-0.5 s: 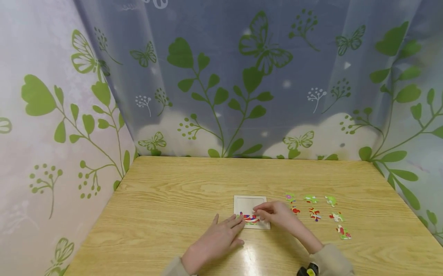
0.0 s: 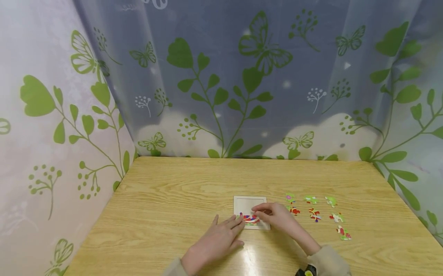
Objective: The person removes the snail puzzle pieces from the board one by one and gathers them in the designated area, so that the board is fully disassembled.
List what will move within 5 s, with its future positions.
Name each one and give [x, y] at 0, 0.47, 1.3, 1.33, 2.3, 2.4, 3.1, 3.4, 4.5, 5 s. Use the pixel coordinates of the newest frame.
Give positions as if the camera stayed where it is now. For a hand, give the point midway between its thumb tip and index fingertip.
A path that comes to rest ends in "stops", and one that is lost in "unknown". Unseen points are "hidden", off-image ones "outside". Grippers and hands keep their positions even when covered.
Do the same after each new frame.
red, white and purple striped puzzle piece: [251, 219] [250, 220] [261, 202] [262, 202] [294, 206] [299, 208] [317, 230] stops
right hand: [252, 207] [251, 210] [262, 198] [262, 197] [294, 200] [299, 202] [314, 224] [315, 226] [290, 197] [269, 194]

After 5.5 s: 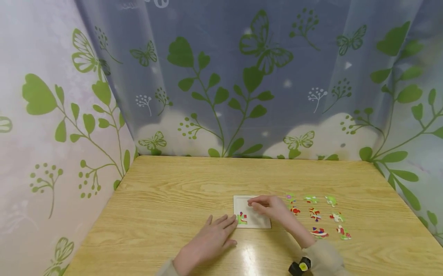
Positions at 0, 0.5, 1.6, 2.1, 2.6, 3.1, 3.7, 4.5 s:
green corner puzzle piece with red tabs: [242, 219] [242, 219] [241, 217] [246, 209] [261, 201] [284, 209] [291, 224] [293, 227]
right hand: [249, 200] [242, 204] [239, 208] [245, 202] [259, 194] [281, 201] [286, 216] [287, 219]

